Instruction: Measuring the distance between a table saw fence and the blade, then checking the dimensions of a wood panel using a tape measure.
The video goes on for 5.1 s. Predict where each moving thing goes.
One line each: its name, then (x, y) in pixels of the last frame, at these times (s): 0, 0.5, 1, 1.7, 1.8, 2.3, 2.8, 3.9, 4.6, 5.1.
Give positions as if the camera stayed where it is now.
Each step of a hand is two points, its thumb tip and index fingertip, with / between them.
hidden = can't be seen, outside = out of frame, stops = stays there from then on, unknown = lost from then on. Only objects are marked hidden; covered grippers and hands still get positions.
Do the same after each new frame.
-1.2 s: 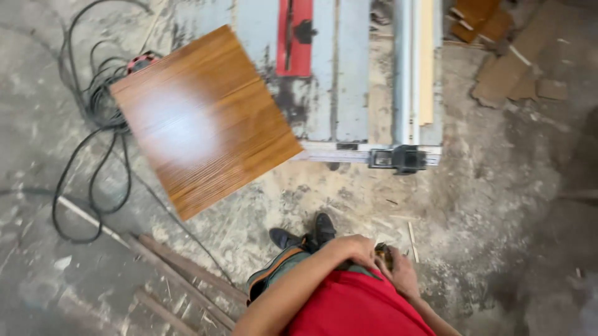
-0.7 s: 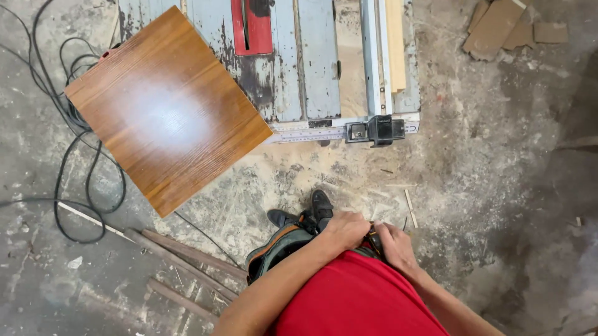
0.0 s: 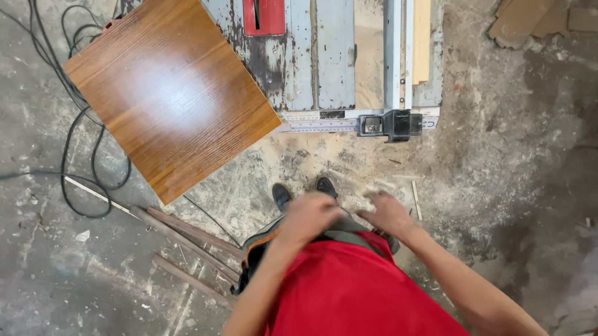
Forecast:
glossy brown wood panel: (172, 93) (154, 102) (195, 96) (540, 147) (523, 146) (482, 146) (486, 151) (475, 149) (495, 143) (342, 121)
left hand: (331, 213)/(331, 210) (162, 187)/(153, 172) (220, 228)/(215, 215) (401, 71)/(359, 51) (409, 70)/(380, 63) (405, 71)/(392, 60) (402, 73)/(388, 62) (396, 76)/(381, 65) (381, 171)/(370, 169) (246, 216)/(264, 197)
right hand: (356, 212)/(364, 199) (210, 170)/(216, 170) (278, 183)/(277, 166) (520, 218)/(523, 207) (505, 216)/(507, 205) (477, 211)/(477, 198) (481, 216)/(477, 206) (473, 215)/(471, 205) (498, 221)/(495, 209) (382, 208)/(382, 191)

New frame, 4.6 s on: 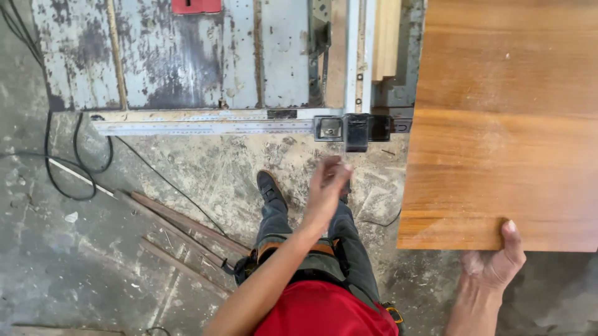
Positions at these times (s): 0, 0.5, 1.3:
glossy brown wood panel: (512, 117) (287, 104) (76, 82)
left hand: (347, 163)/(341, 158) (168, 230)/(204, 200) (33, 135)/(33, 133)
right hand: (505, 224)/(505, 205) (346, 211)/(352, 186) (183, 178)/(186, 171)

